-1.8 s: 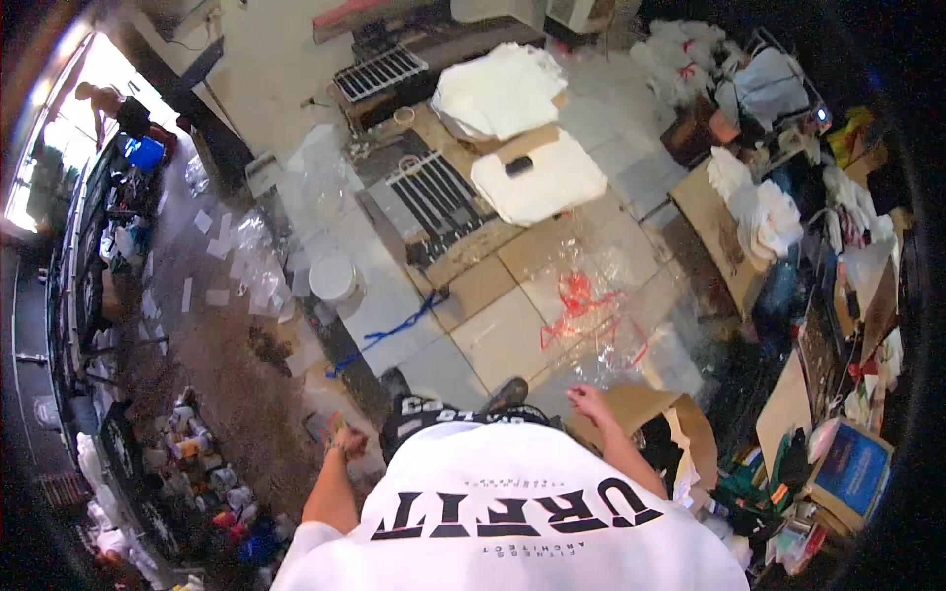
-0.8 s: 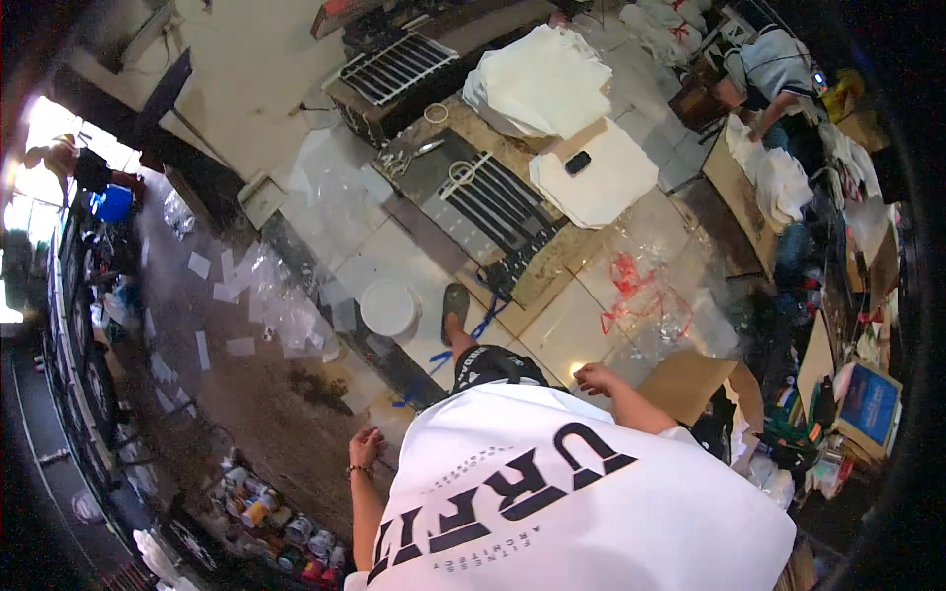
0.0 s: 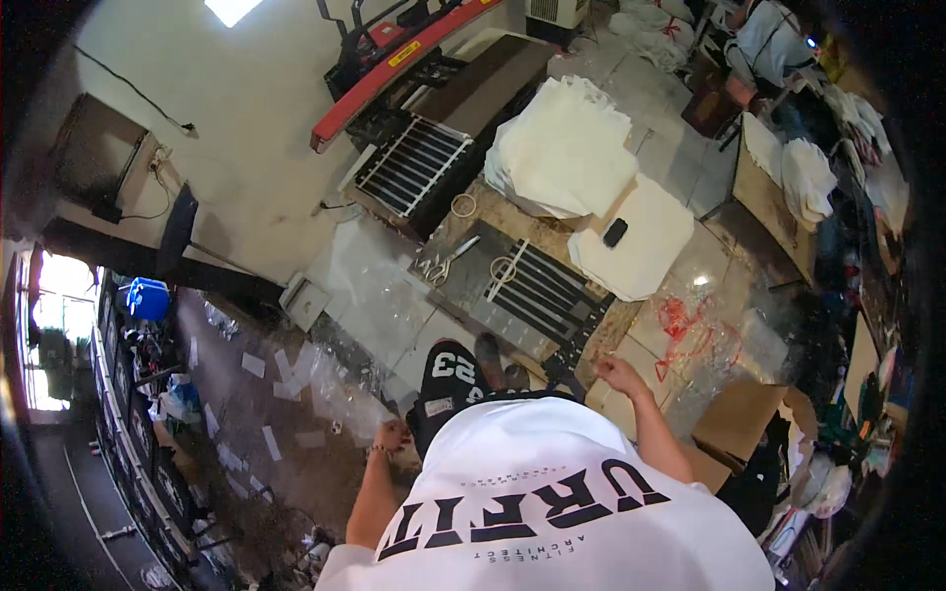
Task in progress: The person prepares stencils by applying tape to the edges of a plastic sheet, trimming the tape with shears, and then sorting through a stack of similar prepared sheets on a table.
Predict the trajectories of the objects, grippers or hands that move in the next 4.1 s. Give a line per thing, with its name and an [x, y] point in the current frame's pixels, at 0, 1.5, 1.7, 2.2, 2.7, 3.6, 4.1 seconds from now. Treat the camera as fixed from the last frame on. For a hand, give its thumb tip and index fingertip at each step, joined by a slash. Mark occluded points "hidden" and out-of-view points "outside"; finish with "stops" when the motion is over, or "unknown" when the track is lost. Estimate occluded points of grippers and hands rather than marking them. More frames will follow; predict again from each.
black striped taped sheet: [414, 164] [426, 166] [412, 161] [422, 175] [428, 180] [434, 202] [432, 204]
left hand: [404, 420]/[408, 419] [414, 222]/[416, 233] [400, 217]/[401, 226] [398, 226]/[402, 229] [396, 235]/[391, 238] [398, 258]/[386, 252] [388, 260]/[385, 249]
right hand: [597, 370]/[600, 366] [528, 442]/[532, 446] [525, 427]/[529, 431] [536, 401]/[541, 402] [490, 222]/[499, 224] [489, 244]/[495, 241] [483, 242]/[485, 234]

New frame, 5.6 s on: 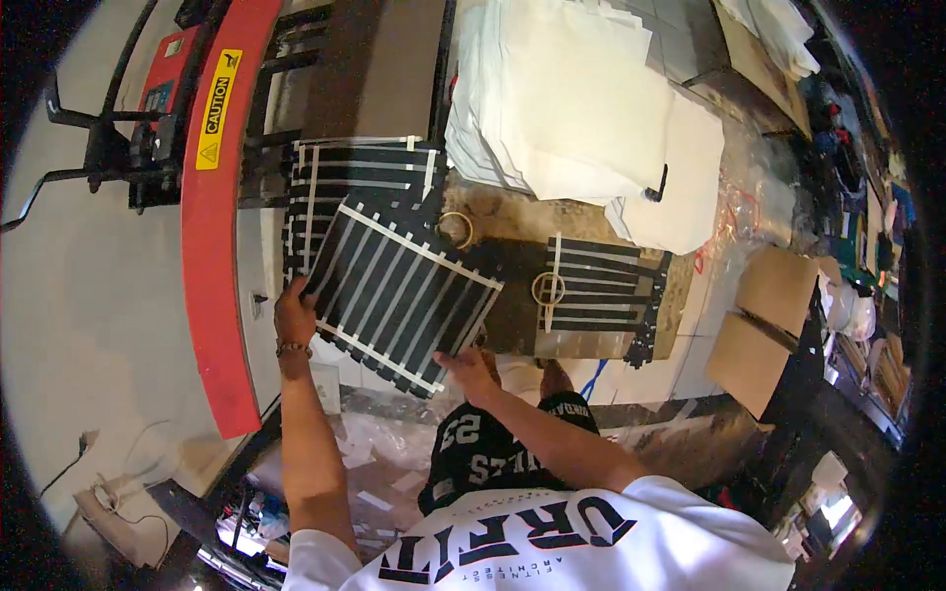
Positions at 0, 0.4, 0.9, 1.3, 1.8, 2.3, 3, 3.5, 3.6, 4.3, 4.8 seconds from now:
black striped taped sheet: [399, 295] [397, 299] [354, 247] [371, 235] [367, 235] [367, 235] [367, 235] [367, 235] [360, 232] [378, 217] [375, 250]
left hand: [309, 294]/[307, 278] [303, 302]/[299, 287] [264, 241]/[259, 229] [385, 267]/[379, 254] [562, 346]/[561, 340] [570, 389]/[569, 385] [556, 377]/[561, 366] [415, 307]/[394, 301] [371, 310]/[354, 312] [392, 312]/[375, 305] [353, 330]/[343, 325]
right hand: [435, 357]/[438, 354] [430, 360]/[453, 374] [395, 317]/[404, 319] [529, 376]/[533, 365] [626, 329]/[630, 325] [654, 300]/[665, 295] [635, 306]/[644, 295] [633, 297]/[638, 290] [625, 299]/[628, 292] [447, 209]/[444, 202] [448, 252]/[448, 236]

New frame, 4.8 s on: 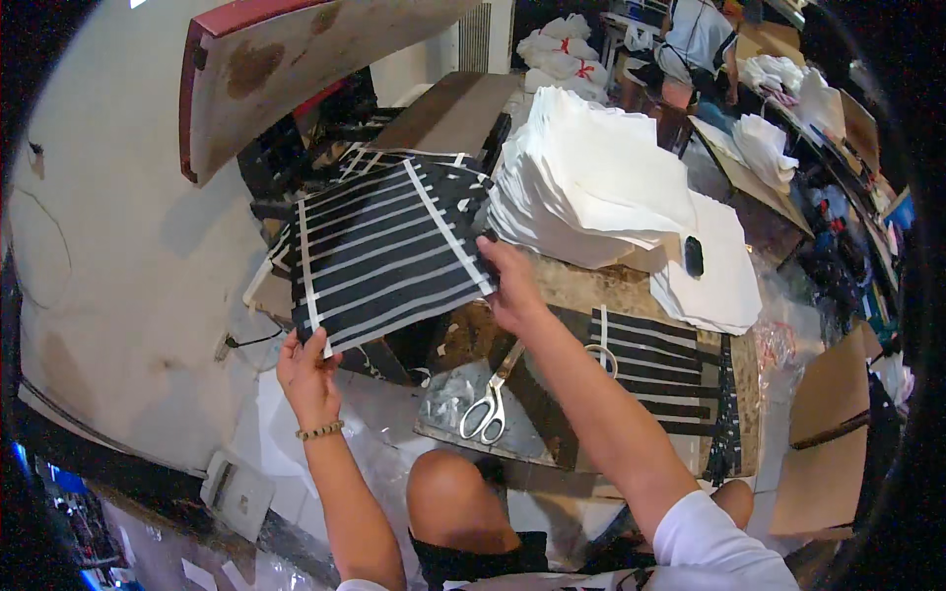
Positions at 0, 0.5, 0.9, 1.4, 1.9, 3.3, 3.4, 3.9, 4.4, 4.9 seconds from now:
black striped taped sheet: [387, 254] [354, 279] [374, 283] [415, 282] [443, 261] [361, 232] [360, 230] [356, 219] [359, 222] [359, 207]
stack of black striped taped sheets: [377, 165] [377, 165] [377, 165] [377, 165] [377, 165] [377, 165] [377, 165] [377, 165] [385, 233] [408, 216]
left hand: [315, 330]/[305, 327] [351, 343]/[330, 329] [351, 351]/[341, 336] [335, 325]/[336, 323] [358, 286]/[352, 281] [355, 307]/[350, 317] [347, 297]/[342, 307] [323, 280]/[320, 296] [395, 298]/[380, 260] [404, 293]/[385, 241]
right hand: [475, 244]/[477, 241] [422, 322]/[433, 298] [444, 300]/[460, 267] [496, 273]/[504, 253] [528, 235]/[518, 193] [436, 213]/[449, 220] [430, 214]/[444, 219] [423, 214]/[435, 222] [421, 226]/[443, 218] [407, 206]/[413, 199]

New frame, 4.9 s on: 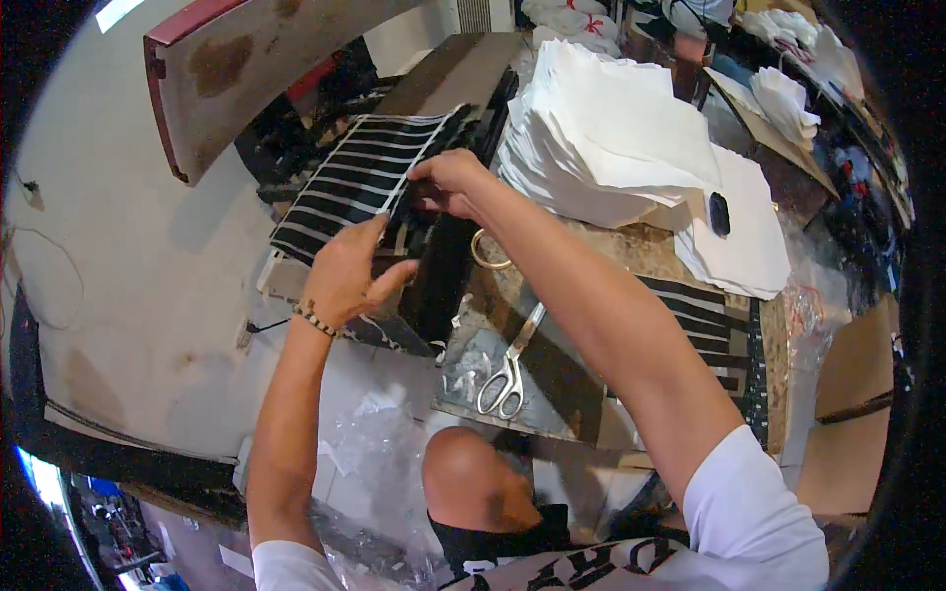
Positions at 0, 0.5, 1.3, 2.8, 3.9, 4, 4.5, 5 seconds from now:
black striped taped sheet: [358, 180] [377, 151] [371, 243] [394, 265] [366, 227] [377, 226] [366, 233] [347, 225]
stack of black striped taped sheets: [372, 189] [387, 159] [390, 264] [414, 273] [390, 238] [402, 237] [395, 240] [379, 238]
left hand: [407, 266]/[383, 214] [340, 212]/[348, 187] [319, 360]/[287, 357] [291, 306]/[288, 287] [313, 226]/[292, 223] [315, 232]/[291, 225] [304, 239]/[279, 239] [280, 219]/[264, 212]
right hand: [406, 174]/[412, 167] [440, 139]/[443, 176] [476, 155]/[460, 190] [546, 223]/[510, 239] [492, 230]/[495, 230] [503, 228]/[506, 234] [505, 230]/[510, 234] [505, 265]/[522, 256]

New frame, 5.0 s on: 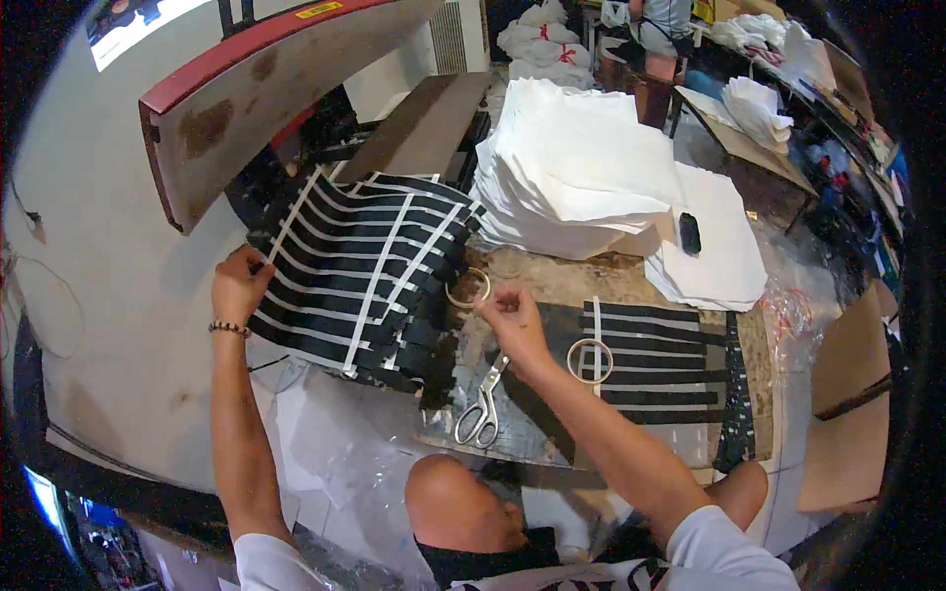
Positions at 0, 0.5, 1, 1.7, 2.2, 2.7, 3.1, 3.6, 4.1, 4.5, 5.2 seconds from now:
stack of black striped taped sheets: [367, 281] [360, 276] [378, 283] [394, 277] stops
left hand: [275, 264]/[260, 258] [275, 269]/[266, 257] [362, 330]/[343, 287] [341, 317]/[329, 296] [485, 437]/[481, 424] [478, 434]/[475, 411] [477, 432]/[477, 410] [476, 429]/[471, 413] [476, 427]/[466, 412] [476, 426]/[467, 411] [477, 420]/[463, 402]
right hand: [480, 303]/[497, 293] [462, 312]/[466, 313] [464, 259]/[475, 267] [508, 267]/[514, 265] [519, 271]/[518, 268] [506, 267]/[505, 266] [565, 301]/[563, 295] [650, 421]/[648, 412] [627, 449]/[624, 436] [635, 445]/[634, 432] [678, 431]/[680, 415]

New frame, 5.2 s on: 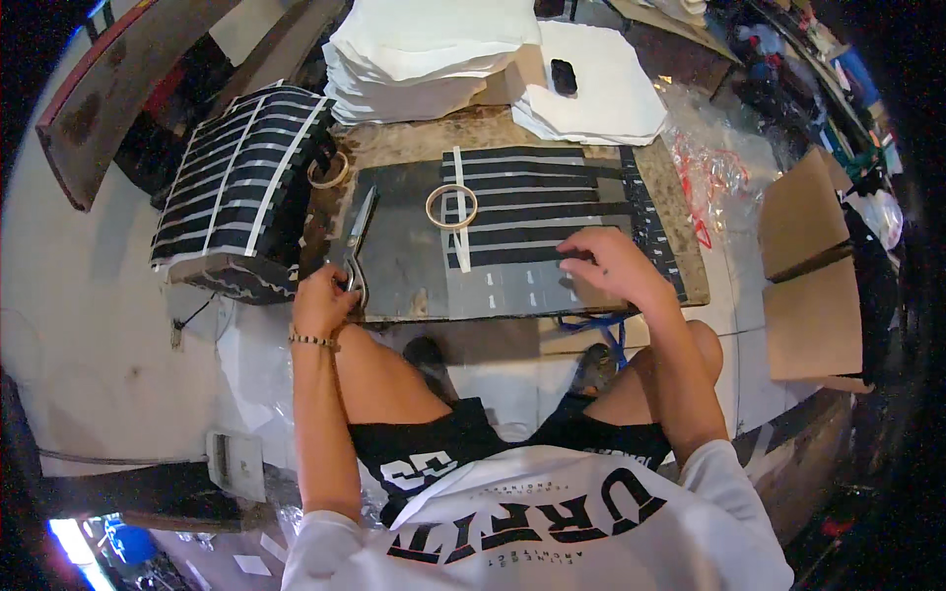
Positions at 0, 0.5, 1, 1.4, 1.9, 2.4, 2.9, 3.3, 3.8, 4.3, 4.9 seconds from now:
metal shears: [356, 251] [356, 251] [356, 251] [356, 251] [356, 253] [331, 269] [301, 289] [314, 272] [304, 269] [294, 271] [305, 246]
left hand: [355, 295]/[339, 280] [346, 299]/[334, 287] [334, 291]/[328, 295] [355, 304]/[348, 298] [353, 306]/[347, 286] [335, 314]/[321, 279] [301, 346]/[290, 311] [310, 333]/[299, 295] [307, 324]/[291, 286] [305, 326]/[286, 288] [310, 297]/[302, 274]
right hand: [566, 266]/[567, 249] [561, 321]/[563, 305] [520, 406]/[511, 385] [514, 373]/[511, 350] [513, 359]/[503, 337] [455, 287]/[452, 276] [321, 157]/[327, 147] [313, 117]/[319, 115] [313, 107]/[312, 113] [322, 108]/[321, 115] [327, 144]/[326, 147]

